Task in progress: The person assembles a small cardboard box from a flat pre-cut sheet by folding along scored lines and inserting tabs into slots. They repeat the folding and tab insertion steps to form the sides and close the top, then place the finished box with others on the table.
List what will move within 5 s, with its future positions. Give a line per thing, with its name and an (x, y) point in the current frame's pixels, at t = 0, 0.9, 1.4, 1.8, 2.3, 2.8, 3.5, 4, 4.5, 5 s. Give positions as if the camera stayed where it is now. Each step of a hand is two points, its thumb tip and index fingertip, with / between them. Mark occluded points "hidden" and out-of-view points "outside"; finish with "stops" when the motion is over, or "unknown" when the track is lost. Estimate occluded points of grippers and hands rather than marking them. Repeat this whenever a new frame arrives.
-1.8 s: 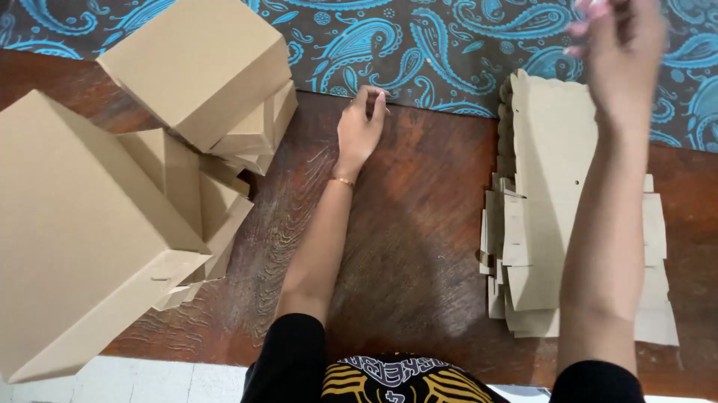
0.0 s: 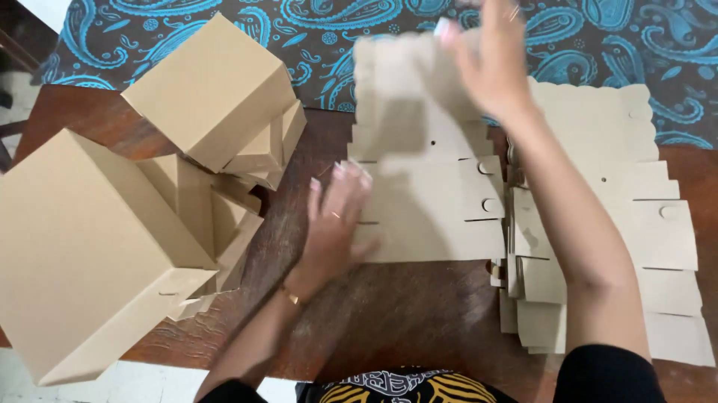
scalloped pre-cut cardboard box blank: (421, 168) (411, 153) (407, 158) (404, 159) (399, 166) (397, 189) stops
left hand: (381, 238)/(363, 179) (355, 228)/(353, 213) (366, 242)/(369, 208) (365, 242)/(366, 202) (340, 216)/(336, 207) (329, 203)/(315, 198) (362, 241)/(348, 188) (362, 234)/(363, 199) (361, 242)/(361, 206) (365, 243)/(322, 173)
right hand: (430, 53)/(448, 26) (458, 224)/(453, 219) (443, 226)/(440, 204) (437, 234)/(437, 201) (453, 226)/(452, 218) (471, 202)/(487, 178) (433, 244)/(444, 189) (434, 234)/(435, 205) (431, 242)/(433, 213) (453, 211)/(470, 173)

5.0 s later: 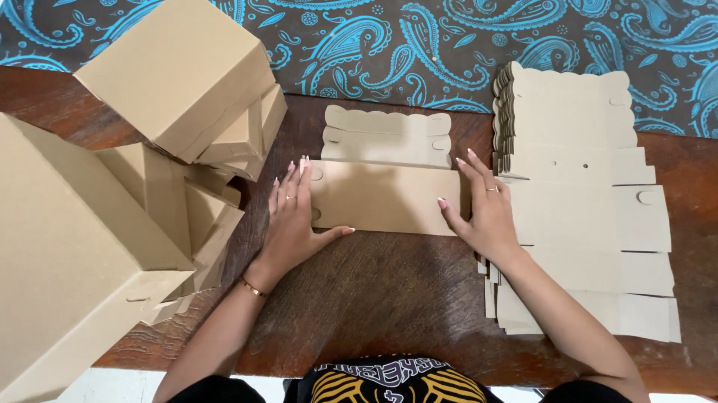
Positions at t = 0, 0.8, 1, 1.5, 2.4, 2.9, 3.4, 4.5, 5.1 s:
scalloped pre-cut cardboard box blank: (386, 181) (388, 189) (387, 199) (385, 214) (387, 220) (382, 213) (370, 217) (370, 217) (373, 206)
left hand: (355, 236)/(308, 163) (295, 267)/(305, 205) (268, 276)/(308, 208) (365, 273)/(368, 222) (369, 272)/(372, 219) (359, 248)/(360, 208) (351, 239)/(366, 223) (362, 249)/(360, 201) (359, 242)/(362, 196)
right hand: (444, 201)/(461, 163) (525, 253)/(474, 218) (486, 172)/(457, 173) (442, 128)/(449, 107) (425, 141)/(433, 124) (428, 159)/(432, 160) (393, 212)/(392, 191) (379, 210)/(382, 185) (402, 193)/(406, 171)

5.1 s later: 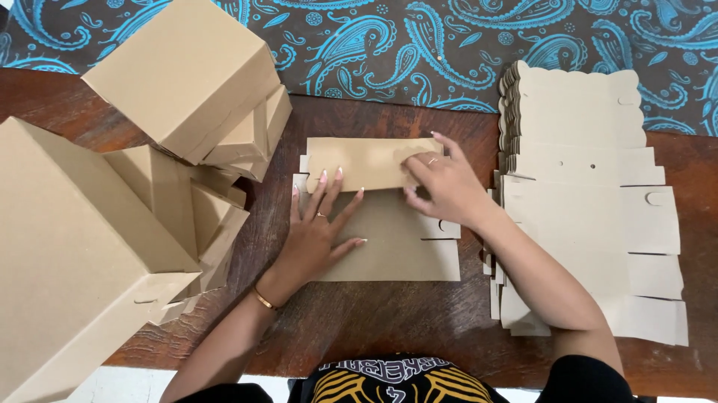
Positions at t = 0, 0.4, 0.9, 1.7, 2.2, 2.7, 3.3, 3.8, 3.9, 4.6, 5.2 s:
scalloped pre-cut cardboard box blank: (377, 206) (401, 191) (394, 176) (399, 169) (401, 164) (397, 143) (390, 138) (389, 137) (388, 137) (392, 145) (397, 148)
left hand: (363, 241)/(366, 195) (365, 248)/(353, 191) (364, 228)/(328, 177) (364, 251)/(341, 177) (380, 269)/(380, 207) (349, 238)/(323, 175) (362, 243)/(360, 205) (353, 227)/(347, 211) (353, 226)/(331, 196) (351, 230)/(356, 193) (354, 236)/(372, 206)
right hand: (406, 192)/(410, 170) (458, 118)/(490, 95) (440, 133)/(451, 118) (460, 124)/(471, 110) (453, 133)/(464, 111) (458, 251)/(465, 225) (435, 229)/(418, 215) (412, 224)/(420, 196) (414, 225)/(428, 186) (415, 234)/(408, 208) (415, 227)/(414, 191)

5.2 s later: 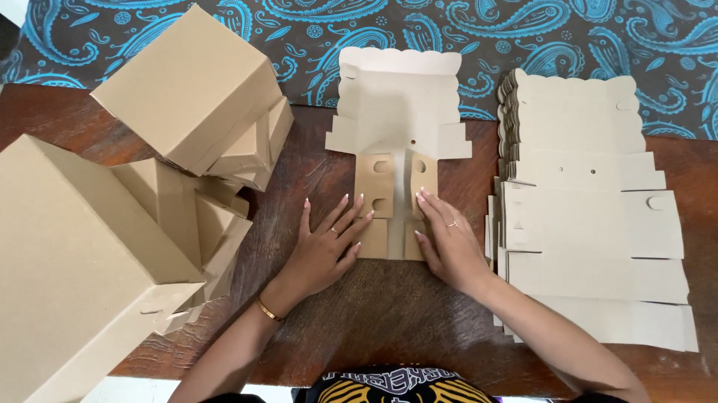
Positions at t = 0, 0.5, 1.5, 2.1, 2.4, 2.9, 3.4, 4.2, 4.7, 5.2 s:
scalloped pre-cut cardboard box blank: (398, 158) (399, 163) (389, 190) (387, 194) (386, 196) (388, 197) (388, 198) (385, 197) (388, 207) (394, 210)
left hand: (357, 246)/(374, 216) (375, 280)/(377, 226) (370, 242)/(317, 182) (376, 298)/(378, 219) (375, 286)/(378, 219) (372, 288)/(382, 228) (367, 287)/(375, 217) (364, 242)/(352, 222) (372, 251)/(347, 192) (379, 263)/(364, 199)
right hand: (418, 236)/(416, 200) (404, 269)/(407, 212) (410, 238)/(445, 189) (406, 254)/(399, 217) (401, 288)/(396, 219) (421, 294)/(406, 241) (410, 282)/(400, 228) (418, 239)/(420, 230) (410, 254)/(418, 246) (417, 255)/(415, 242)

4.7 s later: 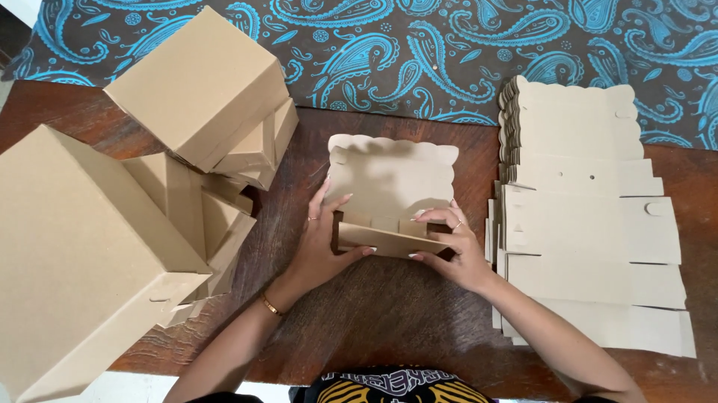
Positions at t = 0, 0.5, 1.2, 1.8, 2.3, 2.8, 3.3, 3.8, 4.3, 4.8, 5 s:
scalloped pre-cut cardboard box blank: (390, 208) (396, 211) (398, 212) (393, 212) (393, 216) (396, 228) stops
left hand: (374, 251)/(350, 193) (380, 263)/(367, 199) (376, 270)/(369, 196) (377, 264)/(362, 204) (375, 262)/(366, 212) (374, 273)/(361, 229) (382, 285)/(364, 199) (379, 281)/(370, 214) (377, 279)/(372, 216) (370, 282)/(370, 220) (372, 283)/(369, 216)
right hand: (411, 255)/(419, 247) (418, 256)/(416, 244) (418, 231)/(432, 199) (402, 275)/(409, 204) (406, 264)/(409, 221) (405, 274)/(414, 236) (400, 276)/(401, 232) (404, 270)/(418, 208) (401, 274)/(413, 212) (401, 283)/(401, 220) (402, 277)/(406, 212)

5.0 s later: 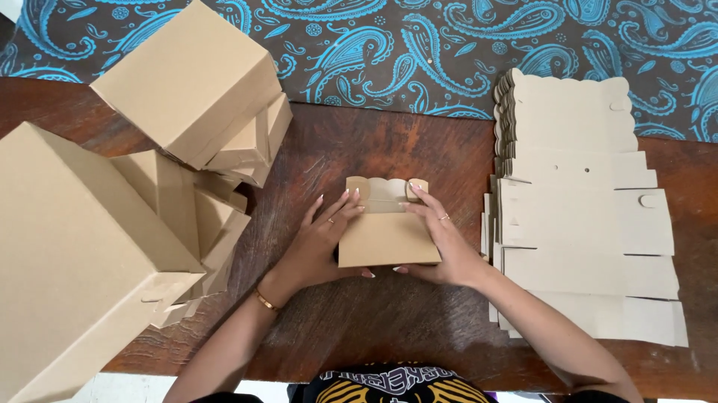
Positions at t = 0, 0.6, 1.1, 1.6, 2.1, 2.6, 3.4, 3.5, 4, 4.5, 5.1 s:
scalloped pre-cut cardboard box blank: (388, 225) (388, 226) (391, 225) (398, 226) (398, 207) (392, 202) (392, 206) (395, 212) (394, 217) (391, 217) (392, 207)
left hand: (369, 279)/(365, 212) (369, 276)/(358, 205) (362, 271)/(357, 202) (360, 247)/(350, 229) (362, 238)/(346, 210) (359, 236)/(337, 226) (364, 239)/(346, 227) (365, 244)/(348, 231) (371, 247)/(349, 207) (373, 269)/(377, 203) (361, 235)/(383, 217)
right hand: (399, 273)/(402, 208) (407, 284)/(402, 216) (417, 250)/(408, 215) (448, 240)/(418, 223) (412, 241)/(424, 217) (415, 237)/(441, 192) (405, 238)/(437, 181) (400, 245)/(429, 186) (396, 254)/(425, 185) (389, 275)/(418, 187) (418, 244)/(395, 209)

